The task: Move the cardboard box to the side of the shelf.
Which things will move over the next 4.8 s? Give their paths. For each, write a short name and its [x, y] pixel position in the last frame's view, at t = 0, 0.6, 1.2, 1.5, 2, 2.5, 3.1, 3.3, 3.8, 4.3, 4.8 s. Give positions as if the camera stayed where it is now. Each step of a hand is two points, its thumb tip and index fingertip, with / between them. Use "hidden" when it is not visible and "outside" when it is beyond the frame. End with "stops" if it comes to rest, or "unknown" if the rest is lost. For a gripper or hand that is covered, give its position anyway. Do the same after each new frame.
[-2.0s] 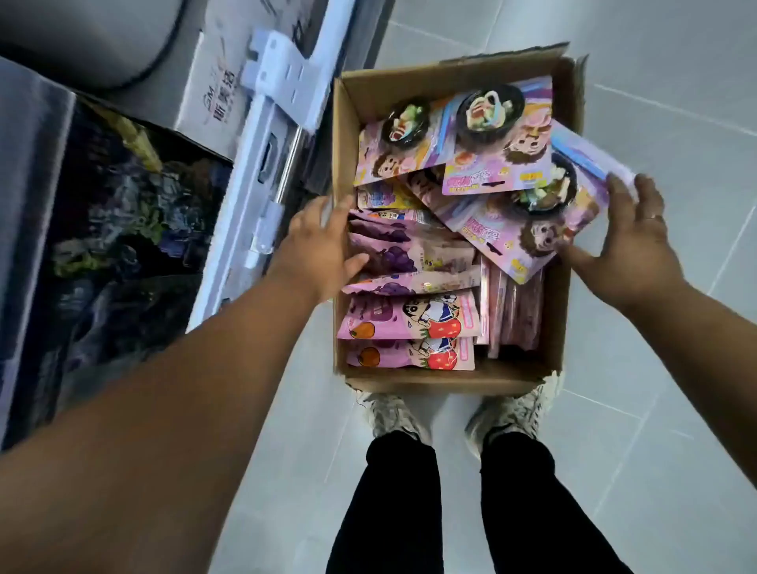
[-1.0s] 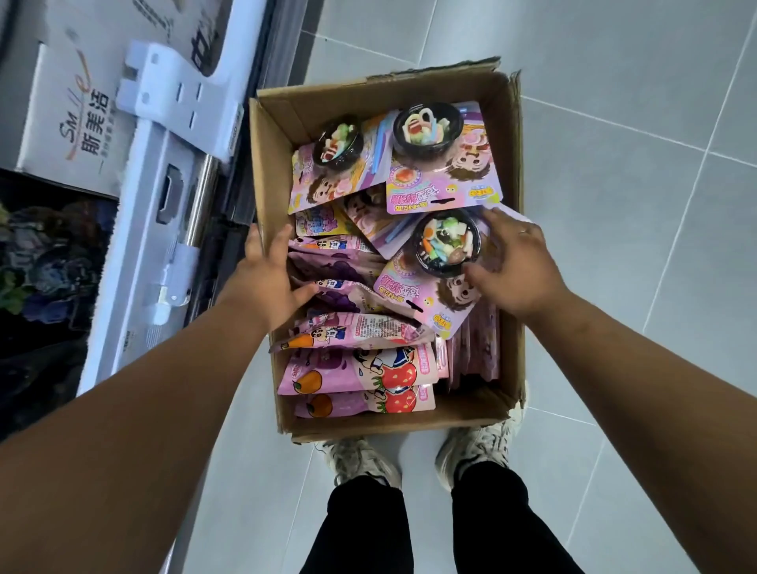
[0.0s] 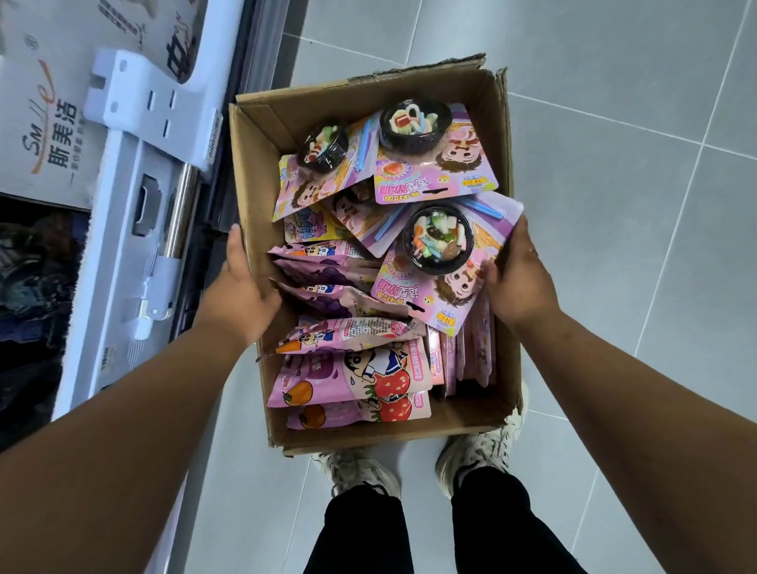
open cardboard box: [378, 260] [379, 260] [411, 250] [528, 232] hidden hidden hidden hidden hidden hidden hidden
black bowl toy on pink card: [444, 258] outside stops
left hand: [275, 290]/[233, 226] [266, 289]/[259, 219] [259, 262]/[268, 175] [281, 195]/outside unknown
right hand: [484, 257]/[515, 209] [479, 248]/[486, 195] [531, 249]/[532, 185] [746, 219]/outside unknown

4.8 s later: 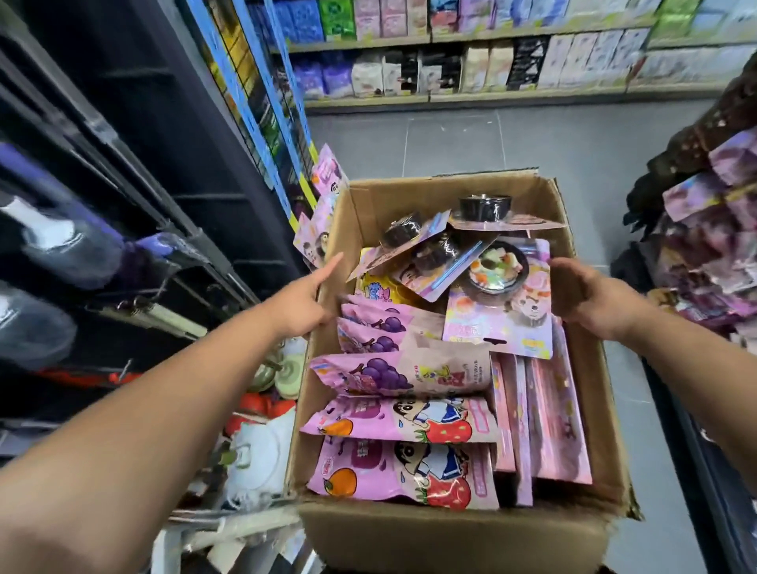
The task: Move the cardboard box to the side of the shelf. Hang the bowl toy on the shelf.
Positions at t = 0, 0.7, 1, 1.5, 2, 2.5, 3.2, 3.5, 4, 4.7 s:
open cardboard box: [459, 367] [454, 200] [439, 177] [412, 208] [406, 242] [405, 249] stops
black bowl toy on pink card: [497, 217] [497, 217] [497, 217] [497, 217] [497, 217] [497, 217] [410, 204] [415, 212] [414, 225] [391, 238]
left hand: [323, 317]/[346, 250] [362, 183]/[371, 146] [365, 168]/[373, 138] [363, 201]/[365, 183] [363, 242]/[367, 225] [365, 250]/[365, 233] [395, 216]/[387, 219] [415, 222]/[412, 232] [411, 234]/[416, 237] [379, 246]/[377, 249]
right hand: [556, 317]/[549, 267] [507, 174]/[498, 146] [483, 157]/[482, 138] [449, 203]/[446, 190] [439, 242]/[437, 229] [436, 250]/[434, 238] [420, 200]/[417, 199] [405, 205]/[402, 206] [405, 216]/[402, 218] [390, 229]/[398, 229]

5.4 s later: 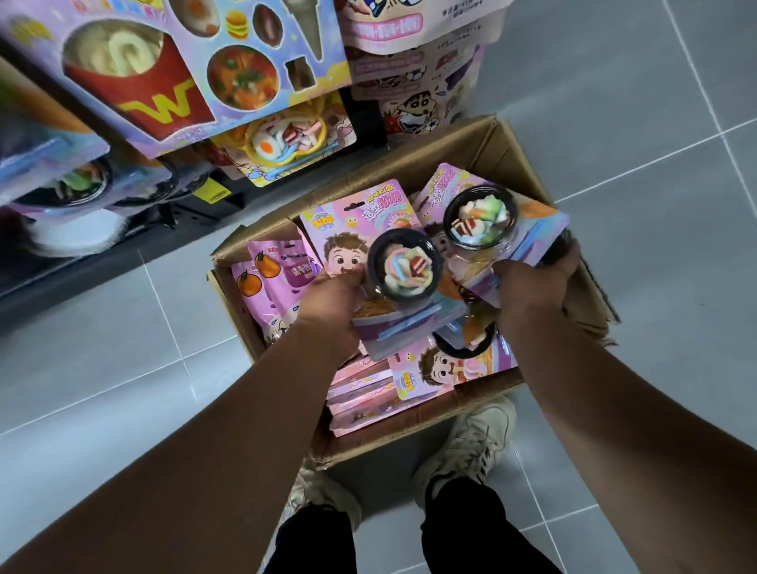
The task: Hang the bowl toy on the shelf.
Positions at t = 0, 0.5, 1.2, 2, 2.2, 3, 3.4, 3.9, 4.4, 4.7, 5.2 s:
black bowl toy on pink card: [381, 266] [338, 271] [147, 335] outside outside outside outside outside hidden hidden hidden
black bowl toy on pink card: [487, 231] [458, 230] [327, 244] outside hidden outside outside outside stops
left hand: [363, 276]/[371, 274] [309, 273]/[330, 284] [60, 339]/[108, 320] unknown
right hand: [500, 257]/[554, 237] [446, 307]/[444, 286] [341, 341]/[348, 296] outside outside outside outside unknown

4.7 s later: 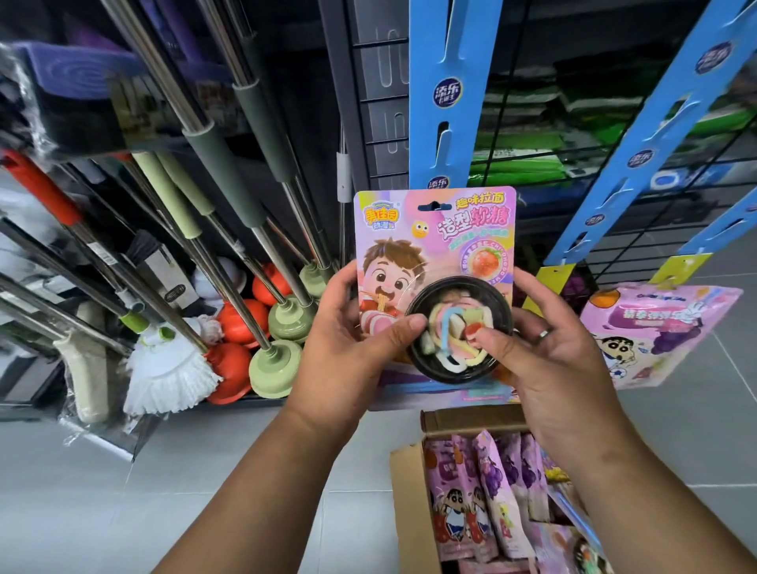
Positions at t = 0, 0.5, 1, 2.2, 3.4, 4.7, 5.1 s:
black bowl toy on pink card: outside outside outside outside outside [730, 254] [524, 235]
black bowl toy on pink card: hidden hidden hidden [606, 515] [560, 488] [114, 456] [61, 435]
left hand: [424, 327]/[385, 267] [422, 332]/[395, 283] [445, 395]/[401, 359] [596, 497]/[565, 515] [540, 517]/[508, 476] unknown
right hand: [476, 341]/[500, 271] [473, 344]/[498, 285] [525, 386]/[538, 345] [627, 571]/[636, 549] outside outside [575, 313]/[562, 292]

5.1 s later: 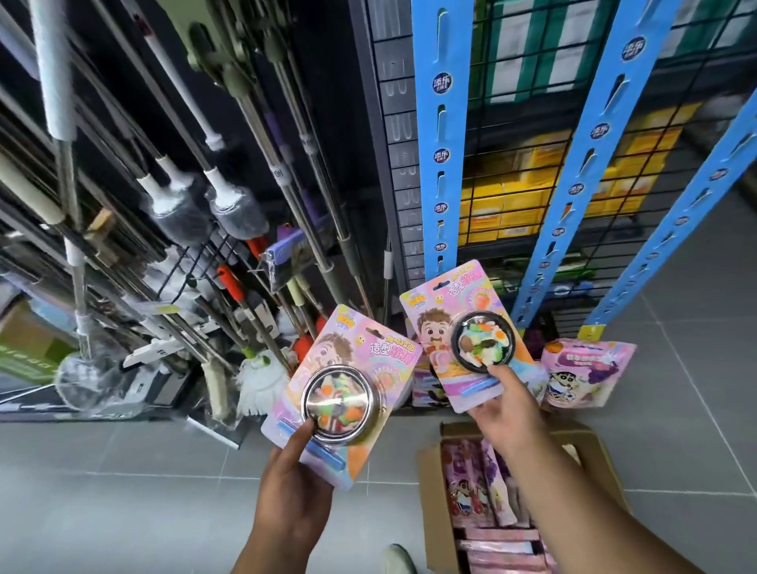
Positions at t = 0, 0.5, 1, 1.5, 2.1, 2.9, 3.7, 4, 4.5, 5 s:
black bowl toy on pink card: [467, 335] [453, 333] [445, 336] [440, 336] [440, 336] [440, 336] [440, 336] [440, 336] [440, 336] hidden
black bowl toy on pink card: [343, 394] [358, 365] [369, 363] [386, 350] [442, 326] [450, 319] [449, 324] [434, 316] [434, 316] hidden
left hand: [318, 424]/[322, 396] [326, 377]/[327, 361] [330, 380]/[333, 358] [356, 378]/[352, 354] [402, 357]/[376, 320] [433, 351]/[401, 305] [431, 370]/[407, 327] [459, 431]/[453, 405] [501, 484]/[492, 462] [543, 544]/[534, 523]
right hand: [481, 365]/[481, 357] [459, 369]/[460, 364] [447, 374]/[443, 372] [440, 359]/[436, 361] [462, 333]/[465, 303] [476, 314]/[483, 287] [478, 331]/[494, 309] [517, 399]/[519, 383] [556, 503]/[560, 492] [569, 540]/[572, 526]

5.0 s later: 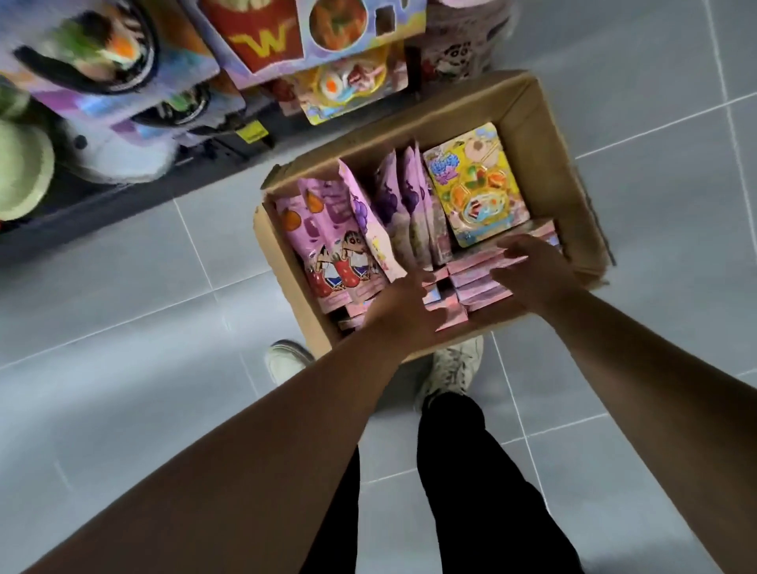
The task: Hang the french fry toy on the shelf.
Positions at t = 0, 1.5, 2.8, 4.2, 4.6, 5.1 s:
pink french fry toy box: [390, 298] [410, 285] [360, 273] [330, 254] [199, 261] [152, 240]
pink french fry toy box: [497, 249] [485, 271] [454, 235] [518, 234] hidden hidden
left hand: [451, 307]/[435, 276] [399, 279]/[402, 274] [366, 236]/[344, 216] [245, 235]/[263, 227] outside/[46, 222] unknown
right hand: [491, 276]/[495, 251] [506, 239]/[504, 244] [451, 217]/[473, 187] [567, 205]/[562, 181] [581, 145]/[579, 95] outside

